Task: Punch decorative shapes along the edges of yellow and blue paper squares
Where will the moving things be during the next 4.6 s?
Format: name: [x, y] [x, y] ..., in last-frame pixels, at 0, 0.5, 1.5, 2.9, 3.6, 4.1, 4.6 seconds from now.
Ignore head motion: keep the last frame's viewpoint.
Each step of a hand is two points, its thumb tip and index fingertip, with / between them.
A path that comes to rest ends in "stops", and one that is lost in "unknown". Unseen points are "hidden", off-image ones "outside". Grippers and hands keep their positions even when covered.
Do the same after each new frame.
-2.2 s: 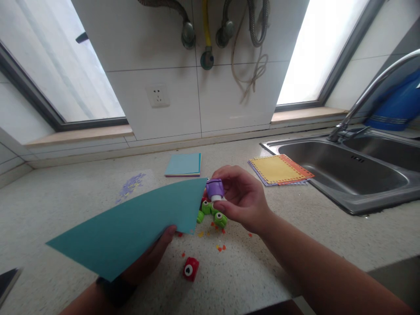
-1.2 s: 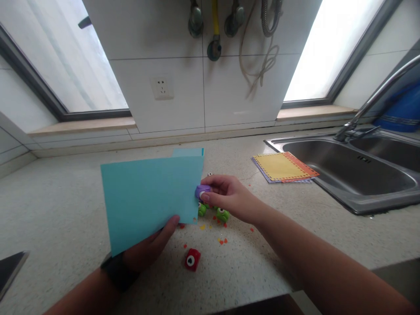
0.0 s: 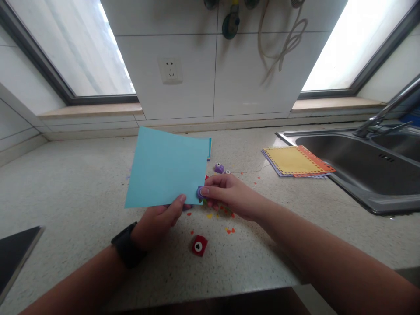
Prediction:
purple craft punch: [201, 192] [200, 195] [201, 195] [207, 189] hidden hidden [225, 215]
right hand: [198, 191]/[205, 199] [195, 195]/[208, 201] [194, 196]/[208, 201] [201, 188]/[205, 191] [226, 161]/[228, 163] [232, 163]/[234, 170] [224, 220]/[225, 220]

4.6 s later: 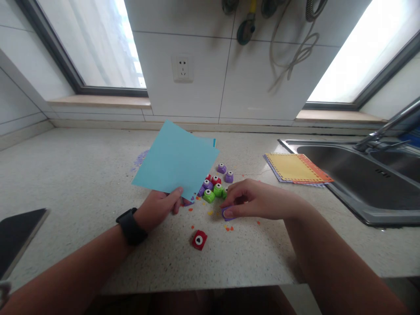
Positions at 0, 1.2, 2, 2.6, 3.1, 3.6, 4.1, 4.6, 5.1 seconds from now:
light blue paper square: [176, 162] [174, 161] [174, 161] [174, 160] [171, 159] [171, 158] [168, 158] [172, 160] [171, 170]
purple craft punch: [227, 213] [205, 222] stops
purple craft punch: [207, 185] [207, 185] [207, 185] [207, 185] [208, 183] [209, 182] [213, 168] [228, 155] [251, 148]
left hand: [185, 187]/[175, 213] [184, 184]/[174, 211] [183, 183]/[181, 205] [185, 183]/[181, 206] [185, 181]/[181, 204] [184, 180]/[180, 204] [180, 179]/[178, 201] [184, 181]/[180, 207] [187, 188]/[177, 212]
right hand: [226, 216]/[227, 217] [232, 175]/[231, 176] [239, 164]/[236, 161] [214, 180]/[208, 172] [202, 194]/[197, 187] [201, 190]/[203, 184] [212, 173]/[216, 167] [230, 154]/[230, 153] [236, 168]/[245, 147]

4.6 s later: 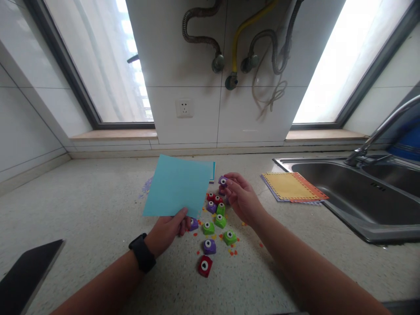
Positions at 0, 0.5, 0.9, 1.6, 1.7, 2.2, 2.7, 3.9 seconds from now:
light blue paper square: [177, 186] [176, 196] [169, 206] [169, 208] [169, 208] [169, 209] [182, 195] [184, 188]
purple craft punch: [223, 183] [233, 183] [234, 190] [233, 192] [232, 192] [229, 194] [218, 196] [203, 213]
left hand: [188, 206]/[185, 232] [191, 213]/[182, 237] [192, 212]/[185, 237] [192, 211]/[185, 237] [192, 211]/[185, 237] [194, 212]/[186, 237] [192, 217]/[187, 239] [191, 212]/[182, 231]
right hand: [226, 180]/[227, 178] [231, 193]/[237, 176] [229, 203]/[238, 182] [229, 204]/[236, 184] [228, 203]/[236, 184] [225, 204]/[230, 186] [217, 198]/[218, 194] [202, 214]/[205, 219]

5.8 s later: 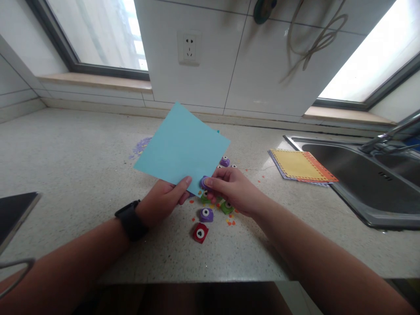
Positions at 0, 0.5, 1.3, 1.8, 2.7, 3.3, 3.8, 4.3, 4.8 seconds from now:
purple craft punch: [205, 182] [204, 183] [204, 183] [207, 184] [230, 169] [229, 220] [219, 214] stops
right hand: [201, 180]/[207, 188] [201, 180]/[207, 189] [200, 182]/[208, 188] [198, 186]/[211, 188] [228, 167]/[228, 170] [232, 230]/[230, 226] [221, 216]/[225, 220] [227, 180]/[227, 184] [227, 180]/[226, 183]

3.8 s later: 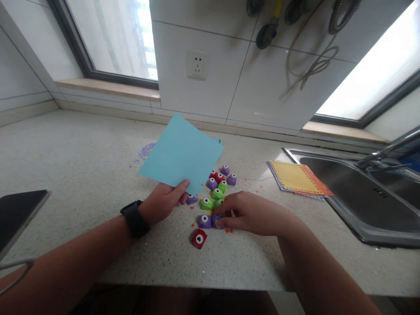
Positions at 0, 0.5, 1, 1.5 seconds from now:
right hand: [219, 223]/[224, 227] [226, 188]/[227, 192] [227, 188]/[225, 192] [218, 194]/[216, 190]

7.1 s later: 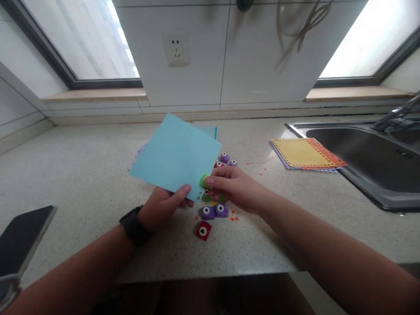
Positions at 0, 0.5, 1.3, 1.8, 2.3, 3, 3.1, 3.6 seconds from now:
left hand: [191, 186]/[191, 194] [192, 185]/[190, 200] [191, 185]/[189, 202] stops

